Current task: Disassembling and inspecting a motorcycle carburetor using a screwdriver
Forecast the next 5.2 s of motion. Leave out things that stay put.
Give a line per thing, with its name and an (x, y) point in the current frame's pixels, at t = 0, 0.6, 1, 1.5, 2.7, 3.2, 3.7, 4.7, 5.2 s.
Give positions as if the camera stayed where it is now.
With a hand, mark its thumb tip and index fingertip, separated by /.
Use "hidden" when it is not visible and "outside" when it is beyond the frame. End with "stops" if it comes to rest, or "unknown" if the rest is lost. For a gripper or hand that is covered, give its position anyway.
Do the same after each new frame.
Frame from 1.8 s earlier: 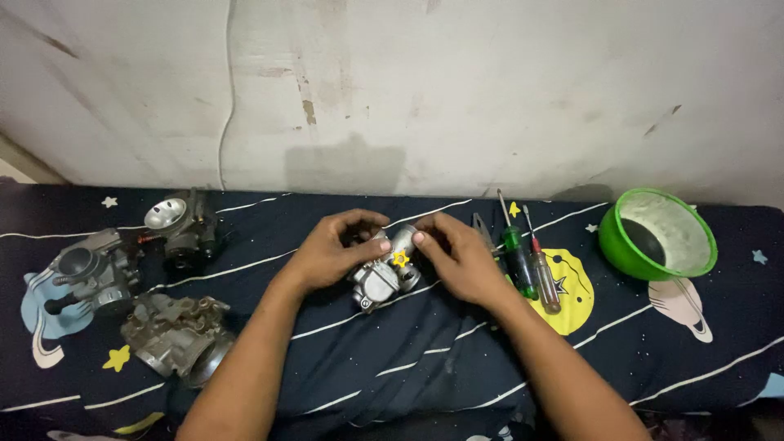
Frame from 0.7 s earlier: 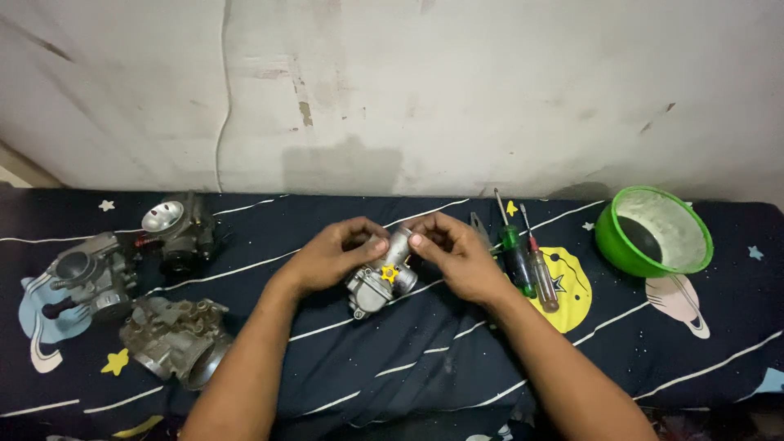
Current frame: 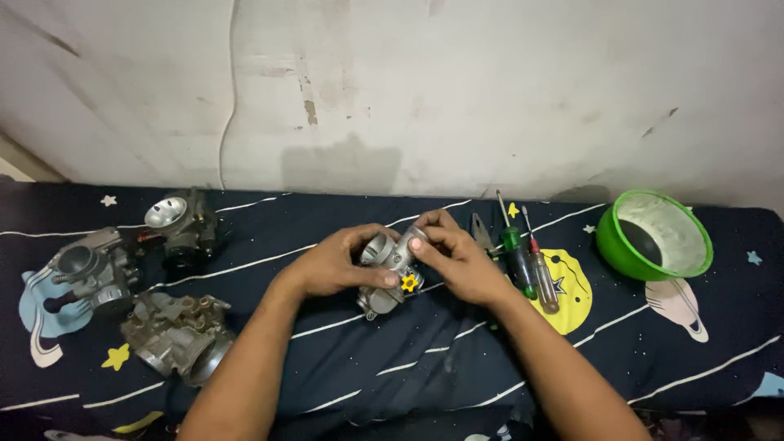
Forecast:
silver carburetor: (388, 271) (390, 272) (385, 262) (373, 233) (378, 243) stops
yellow star-shaped knob: (409, 282) (412, 281) (412, 272) (407, 240) (415, 240) stops
left hand: (398, 288)/(403, 249) (395, 299)/(402, 249) (398, 295)/(401, 237) (399, 257)/(369, 206) (385, 228)/(369, 219) (373, 213)/(370, 218) (374, 213)/(370, 218) (398, 256)/(384, 193) (399, 255)/(389, 205)
right hand: (410, 246)/(418, 260) (407, 247)/(409, 256) (406, 240)/(411, 248) (413, 235)/(409, 223) (410, 248)/(410, 236) (412, 238)/(419, 239) stops

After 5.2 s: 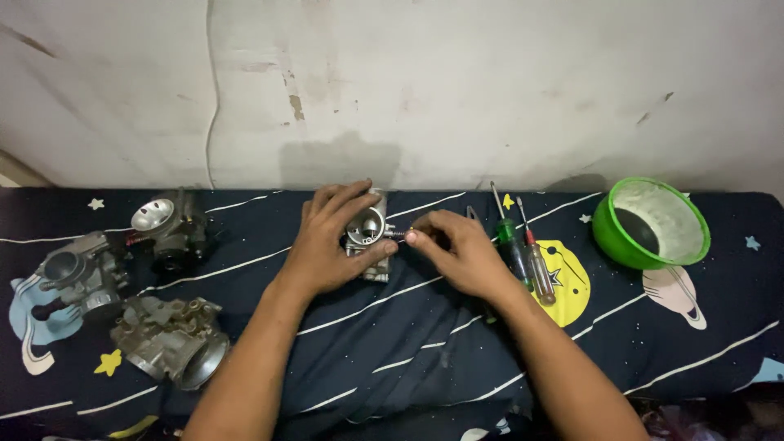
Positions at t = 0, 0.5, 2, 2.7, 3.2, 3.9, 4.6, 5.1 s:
right hand: (408, 234)/(410, 231) (406, 248)/(407, 232) (411, 246)/(408, 232) (410, 239)/(408, 231) (410, 251)/(408, 233) (413, 245)/(410, 235) (417, 237)/(409, 231) (410, 239)/(409, 237)

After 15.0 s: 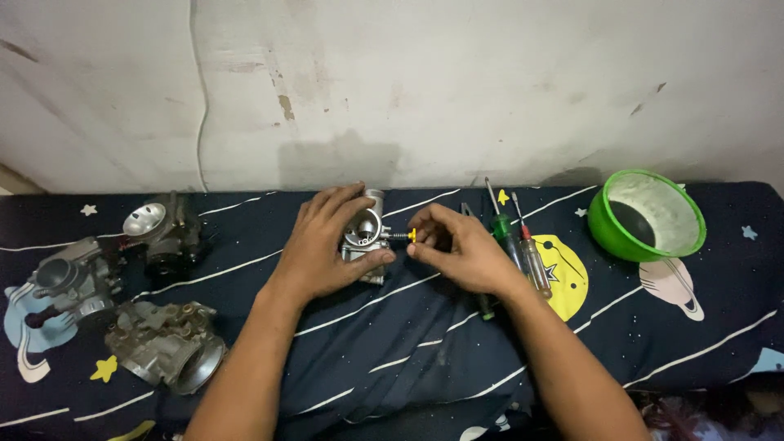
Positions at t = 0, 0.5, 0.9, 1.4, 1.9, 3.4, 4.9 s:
left hand: (390, 258)/(375, 202) (391, 257)/(376, 201) (395, 259)/(385, 200) (398, 265)/(390, 199) (398, 255)/(393, 237) (389, 244)/(386, 237) (387, 238)/(395, 230)
right hand: (409, 250)/(411, 230) (417, 244)/(414, 226) (424, 236)/(421, 220) (420, 236)/(420, 214) (408, 256)/(404, 231) (409, 250)/(407, 222) (409, 241)/(403, 220)

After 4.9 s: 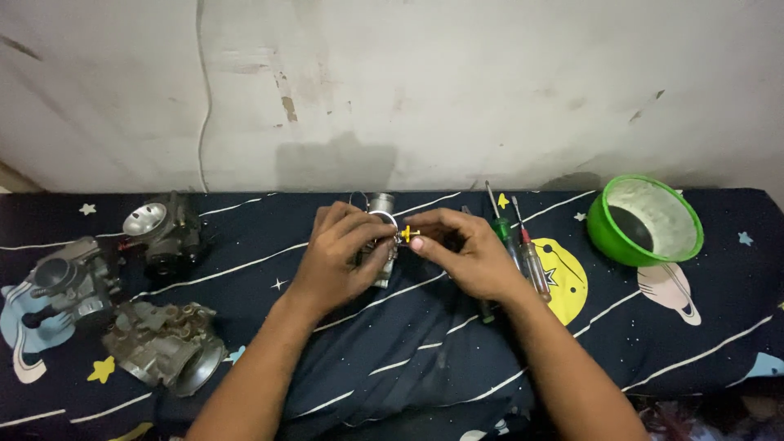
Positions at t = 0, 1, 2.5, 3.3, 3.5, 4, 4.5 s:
yellow star-shaped knob: (407, 233) (416, 225) (405, 243) (378, 228) (343, 208) (305, 218) (297, 219)
thin metal adjustment screw: (404, 234) (409, 226) hidden (410, 228) (406, 229) (355, 228) (316, 227)
left hand: (388, 240)/(396, 232) (388, 238)/(382, 239) (406, 253)/(413, 233) (383, 234)/(384, 217) (345, 215)/(344, 197) (310, 224)/(304, 213) (301, 225)/(292, 216)
right hand: (411, 244)/(404, 223) (422, 231)/(420, 219) (413, 247)/(407, 234) (422, 233)/(422, 223) (415, 234)/(417, 223) (337, 220)/(341, 213) (308, 212)/(320, 207)

